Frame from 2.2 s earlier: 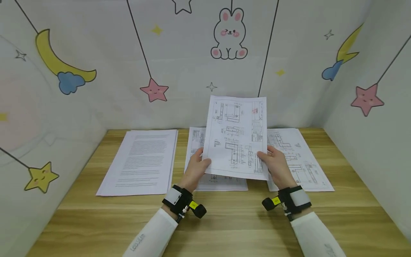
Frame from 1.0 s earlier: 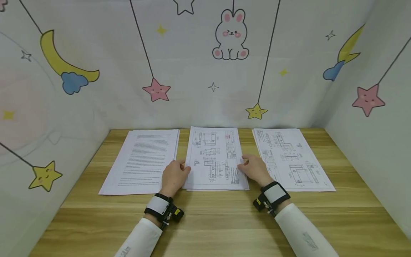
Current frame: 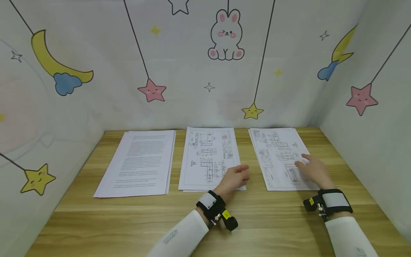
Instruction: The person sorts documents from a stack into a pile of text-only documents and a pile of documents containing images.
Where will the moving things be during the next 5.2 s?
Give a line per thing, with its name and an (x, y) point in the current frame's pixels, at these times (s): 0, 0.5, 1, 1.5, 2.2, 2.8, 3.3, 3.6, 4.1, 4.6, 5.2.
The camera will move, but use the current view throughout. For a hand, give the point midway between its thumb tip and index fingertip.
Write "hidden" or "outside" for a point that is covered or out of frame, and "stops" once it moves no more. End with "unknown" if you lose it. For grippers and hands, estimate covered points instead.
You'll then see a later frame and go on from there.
technical drawing sheet: (283, 158) (283, 158) (283, 158) (282, 155) (273, 153) (243, 134) (213, 153) (212, 158) stops
left hand: (245, 168) (256, 169) (256, 169) (260, 166) (250, 163) (219, 152) (191, 163) (185, 166) (185, 163) (222, 157) (253, 165)
right hand: (294, 158) (298, 163) (299, 164) (297, 163) (289, 160) (265, 146) (233, 154) (232, 161) (236, 162) (271, 150) (297, 162)

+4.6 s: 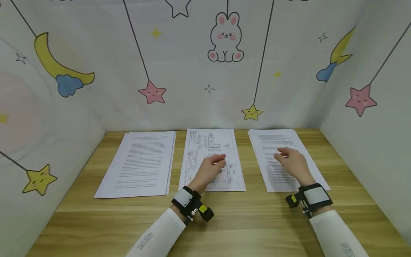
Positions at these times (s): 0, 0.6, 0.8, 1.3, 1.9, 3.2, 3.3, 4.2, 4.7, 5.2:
text-only sheet: (283, 153) (283, 153) (283, 153) (287, 155) (285, 154) (277, 145) (273, 144) (224, 149) (184, 157) (151, 153)
left hand: (222, 158) (253, 166) (255, 166) (257, 169) (252, 165) (243, 159) (240, 159) (194, 145) (166, 154) (136, 151)
right hand: (271, 151) (297, 163) (296, 163) (297, 165) (289, 167) (295, 149) (288, 150) (241, 150) (209, 150) (172, 160)

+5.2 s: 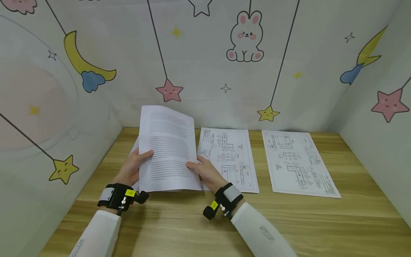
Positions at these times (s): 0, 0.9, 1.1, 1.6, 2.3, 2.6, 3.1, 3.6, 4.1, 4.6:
text-only sheet: (168, 150) (156, 160) stops
technical drawing sheet: (297, 161) (297, 161) (297, 161) (297, 161) (297, 161) (297, 161) (297, 161) (297, 158) (297, 153) (262, 147)
left hand: (153, 147) (133, 153) (143, 146) (196, 143) (255, 164) (265, 168) (266, 169) (263, 169) (260, 163) (236, 153)
right hand: (187, 158) (177, 170) (186, 165) (239, 150) (308, 156) (315, 157) unknown

